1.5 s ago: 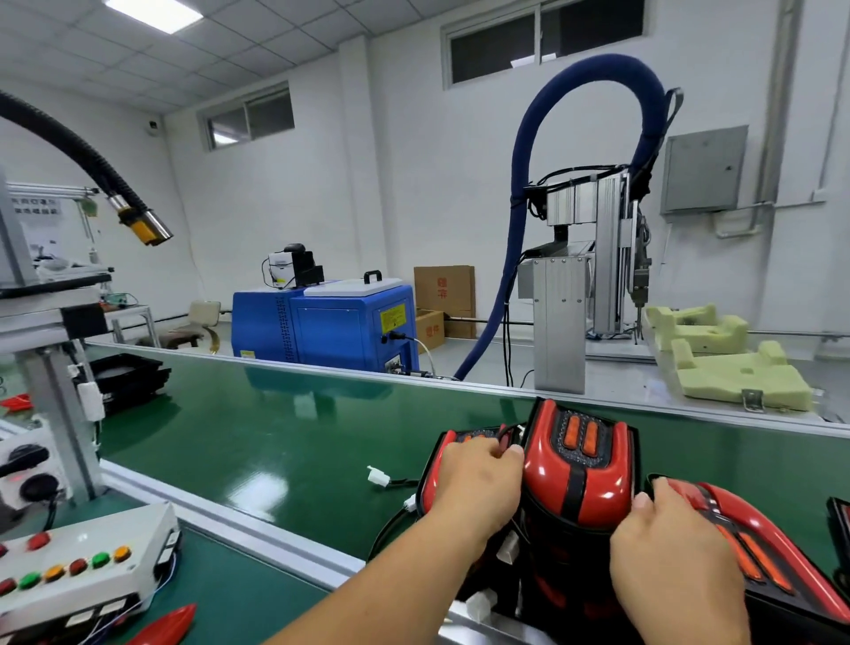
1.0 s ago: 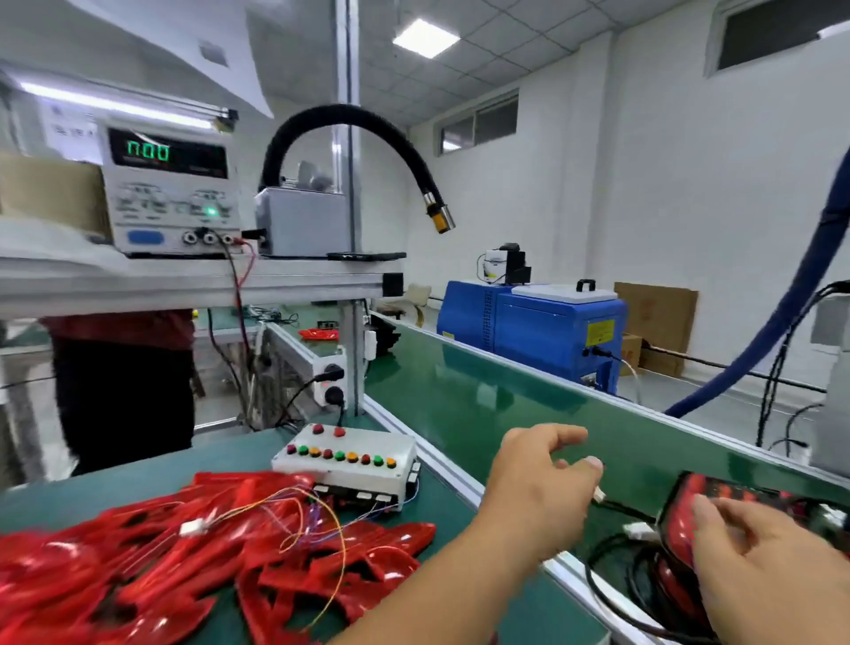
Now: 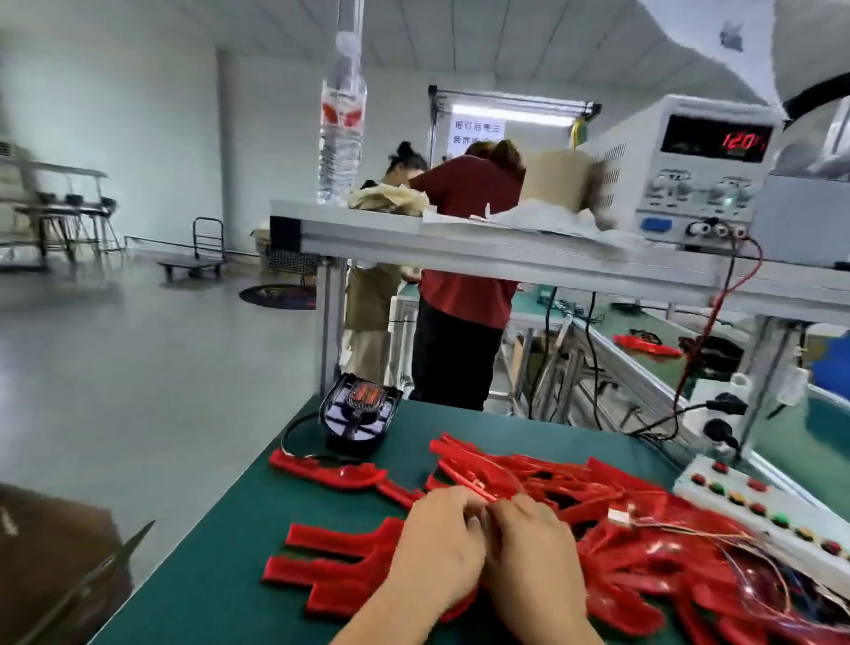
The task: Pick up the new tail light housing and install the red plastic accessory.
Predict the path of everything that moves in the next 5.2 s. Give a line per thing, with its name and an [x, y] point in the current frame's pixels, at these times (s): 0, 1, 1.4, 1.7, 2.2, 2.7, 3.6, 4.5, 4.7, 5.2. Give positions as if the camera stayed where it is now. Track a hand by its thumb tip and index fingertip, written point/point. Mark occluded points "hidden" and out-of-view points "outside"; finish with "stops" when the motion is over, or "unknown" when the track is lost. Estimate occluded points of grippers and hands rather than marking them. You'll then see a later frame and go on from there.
black tail light housing with cord: [360, 410] [359, 413] [360, 408] [371, 375] [403, 405] [390, 433] [429, 477] [492, 433] [519, 434] [487, 495]
curved red plastic trim piece: hidden hidden hidden hidden hidden [437, 579] [550, 509] [543, 639] stops
left hand: [472, 511]/[495, 505] [325, 424]/[313, 427] [324, 422]/[323, 433] [347, 401]/[348, 390] [324, 413]/[355, 397] [314, 419]/[331, 417] [367, 439]/[389, 450] [465, 487]/[465, 458] [407, 441]/[413, 448] [435, 471]/[461, 465]
right hand: [472, 525]/[482, 528] [474, 513]/[475, 518] [474, 515]/[476, 523] [474, 514]/[478, 514] [414, 591]/[402, 548] [457, 561]/[468, 564] [593, 464]/[590, 486] [529, 479]/[515, 452] [604, 457]/[580, 438] [589, 439]/[553, 442]

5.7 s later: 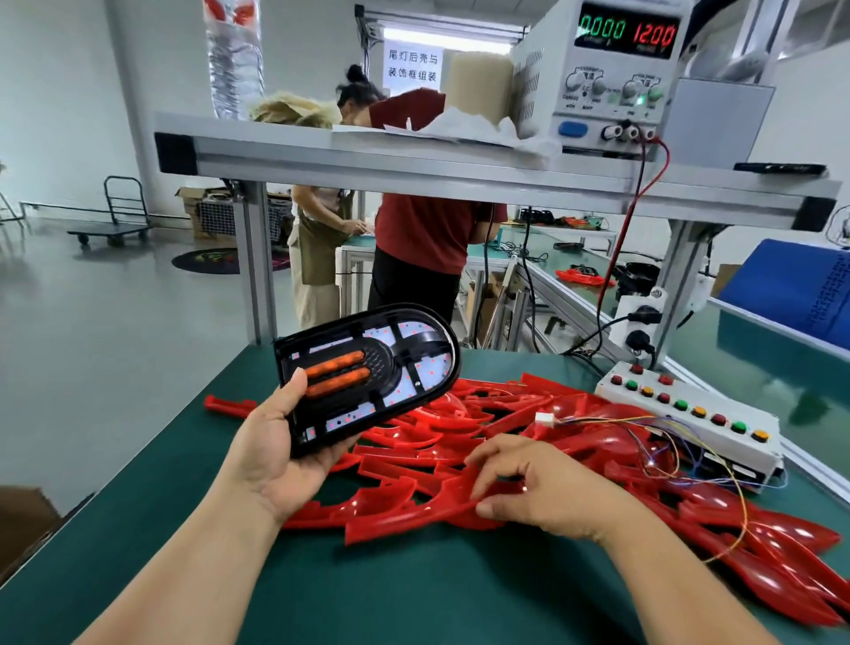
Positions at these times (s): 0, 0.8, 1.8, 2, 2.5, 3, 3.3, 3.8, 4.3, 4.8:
black tail light housing with cord: [368, 376] [423, 403] [443, 438] [442, 436] [435, 452] [434, 450] [433, 447] [435, 450] stops
curved red plastic trim piece: [436, 508] [466, 442] [499, 397] [503, 392] [479, 405] [476, 398] [481, 397] [475, 399] [478, 398] [477, 406]
left hand: [308, 369]/[345, 367] [367, 388]/[385, 371] [384, 410]/[407, 381] [384, 407]/[407, 377] [383, 390]/[413, 387] [376, 387]/[408, 395] [382, 385]/[409, 391] [375, 391]/[409, 400] [377, 386]/[416, 406] [389, 392]/[414, 406]
right hand: [476, 509]/[467, 502] [487, 416]/[481, 429] [536, 380]/[529, 406] [544, 377]/[534, 404] [518, 388]/[517, 408] [490, 405]/[505, 404] [503, 411]/[480, 387] [499, 412]/[480, 402] [494, 413]/[470, 405] [496, 420]/[472, 406]

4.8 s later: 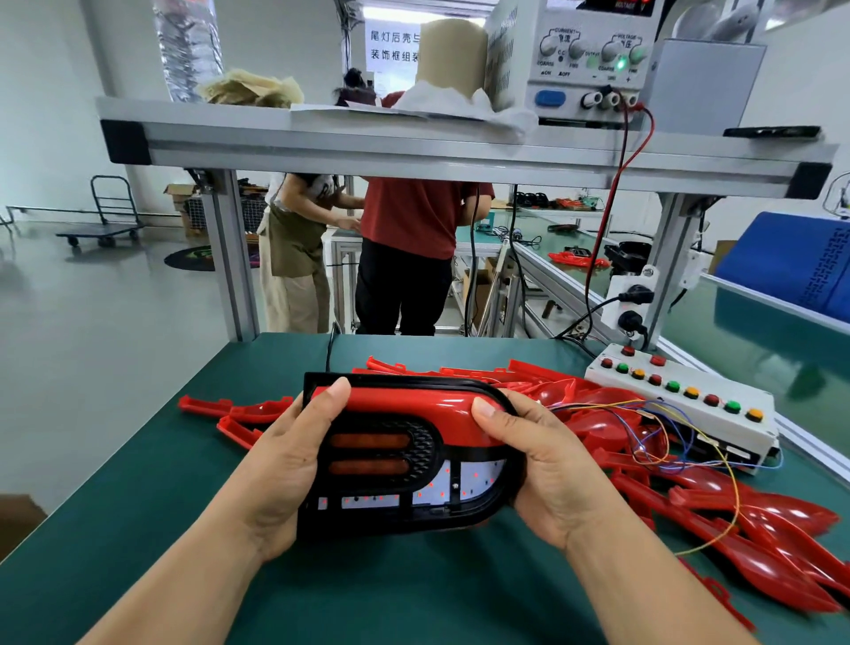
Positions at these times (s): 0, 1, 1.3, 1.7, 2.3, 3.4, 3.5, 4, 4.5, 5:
black tail light housing with cord: [409, 452] [411, 454] [410, 455] [404, 454] [404, 456] [405, 454] [407, 456] [411, 452] [399, 399] [382, 389]
curved red plastic trim piece: [420, 406] [419, 404] [418, 405] [413, 404] [413, 406] [415, 401] [418, 403] [421, 401] [405, 347] [385, 337]
curved red plastic trim piece: [717, 593] [717, 593] [717, 593] [717, 593] [717, 593] [717, 593] [717, 593] [717, 593] [717, 593] [651, 558]
left hand: [351, 388]/[387, 401] [350, 381]/[391, 401] [348, 385]/[384, 396] [356, 390]/[382, 396] [348, 389]/[381, 400] [368, 400]/[382, 404] [373, 400]/[389, 405] [321, 364]/[397, 410] [336, 385]/[372, 387] [317, 372]/[358, 379]
right hand: [470, 413]/[449, 398] [470, 409]/[454, 394] [468, 420]/[454, 398] [459, 411]/[454, 394] [473, 415]/[444, 403] [455, 410]/[450, 394] [458, 413]/[450, 399] [507, 366]/[439, 400] [624, 356]/[616, 373] [672, 632]/[692, 617]

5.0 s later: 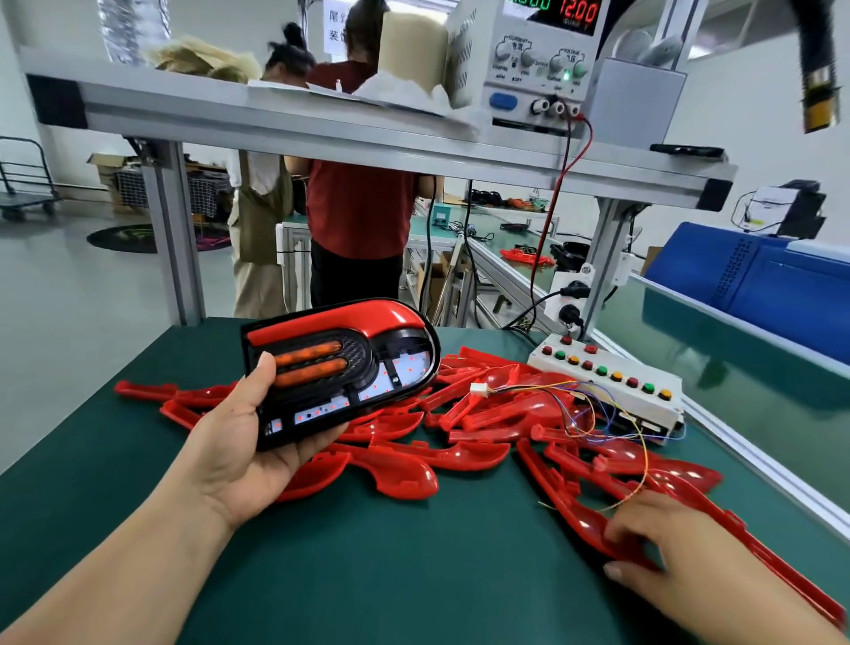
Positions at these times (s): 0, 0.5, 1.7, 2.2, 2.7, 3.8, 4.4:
black tail light housing with cord: [339, 370] [320, 358] [319, 360] [345, 377] [349, 377] [358, 373] [363, 379]
curved red plastic trim piece: [343, 319] [319, 308] [321, 312] [349, 331] [356, 333] [365, 326] [371, 334]
curved red plastic trim piece: [574, 508] [459, 508] stops
curved red plastic trim piece: hidden hidden [519, 373] [357, 409] [362, 417] [375, 407] [379, 415]
left hand: [273, 351]/[314, 360] [253, 344]/[300, 357] [254, 348]/[294, 352] [287, 360]/[315, 354] [322, 371]/[322, 353] [324, 420]/[323, 350] [333, 428]/[326, 345]
right hand: [590, 575]/[606, 560] [495, 560]/[495, 541] [543, 356]/[536, 356] [388, 364]/[378, 368] [383, 377]/[409, 368] [420, 383]/[406, 361] [415, 385]/[405, 368]

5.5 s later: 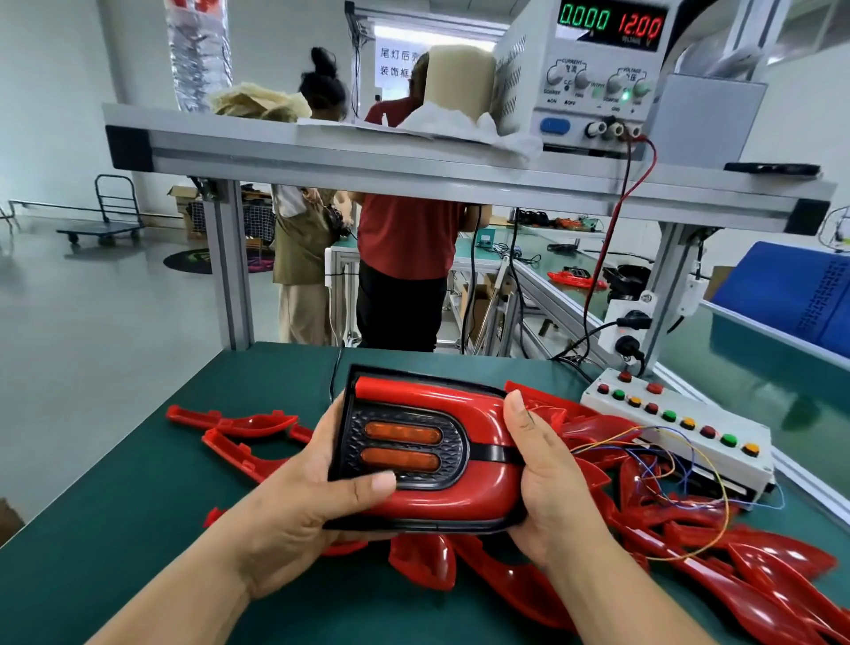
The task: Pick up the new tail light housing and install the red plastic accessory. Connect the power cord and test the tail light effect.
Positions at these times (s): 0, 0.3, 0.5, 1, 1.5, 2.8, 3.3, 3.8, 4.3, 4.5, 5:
black tail light housing with cord: [428, 452] [406, 467] [405, 469] [407, 470] [402, 474] [431, 425] [469, 548] outside [481, 608] [478, 586] [488, 596]
curved red plastic trim piece: [441, 400] [414, 416] [412, 417] [414, 419] [409, 435] [444, 374] [480, 483] [514, 622] [492, 532] [485, 514] [501, 530]
curved red plastic trim piece: [445, 501] [412, 520] [410, 522] [418, 522] [412, 529] [441, 476] outside outside outside [488, 644] outside
left hand: [406, 477]/[395, 393] [341, 389]/[382, 406] [339, 386]/[375, 406] [349, 393]/[378, 409] [398, 445]/[370, 416] [307, 375]/[393, 412] [352, 330]/[369, 342] [353, 275]/[358, 288] [398, 113]/[405, 134] [388, 149]/[420, 140] [415, 376]/[449, 381]
right hand: [499, 398]/[469, 406] [459, 411]/[457, 403] [457, 416]/[455, 412] [455, 427]/[447, 417] [442, 447]/[447, 427] [528, 354]/[469, 389] [606, 433]/[532, 467] [615, 586]/outside [602, 520]/[567, 561] [586, 508]/[574, 533] [577, 376]/[549, 377]

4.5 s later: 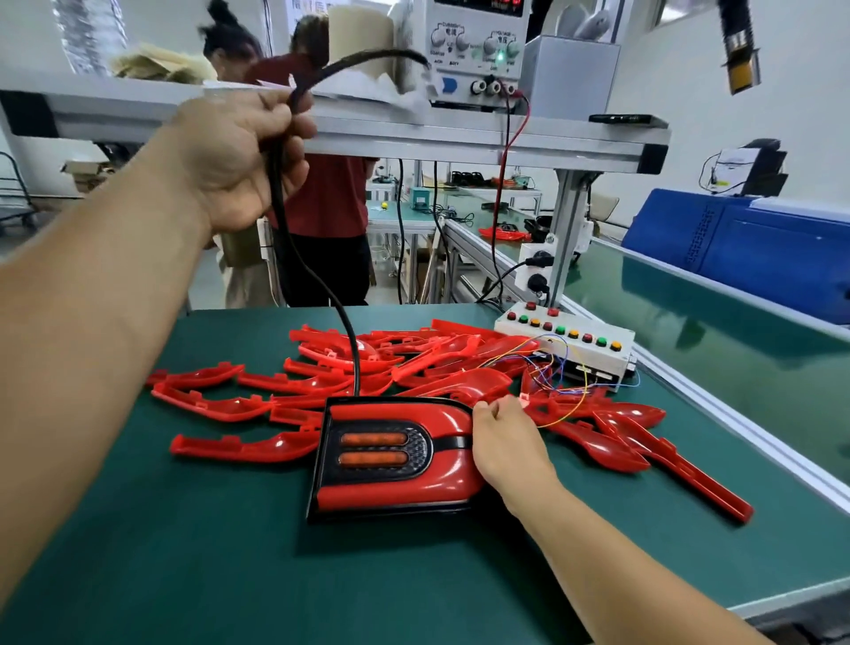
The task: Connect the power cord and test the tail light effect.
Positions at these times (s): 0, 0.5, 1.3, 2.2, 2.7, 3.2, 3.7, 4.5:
white test connector with colored wires: [523, 399] [524, 400] [524, 400] [456, 321] [474, 315] [475, 318] [477, 325] [470, 330]
left hand: [287, 108]/[311, 99] [336, 303]/[362, 301] [393, 333]/[396, 308] [425, 301]/[428, 319] [443, 294]/[431, 325] [442, 309]/[441, 324] [464, 329]/[466, 316] [451, 335]/[463, 322]
right hand: [485, 396]/[480, 419] [461, 289]/[442, 293] [499, 346]/[489, 363] [477, 324]/[473, 334] [498, 319]/[489, 328] [497, 321]/[490, 332] [498, 325]/[491, 335] [487, 328]/[483, 339]

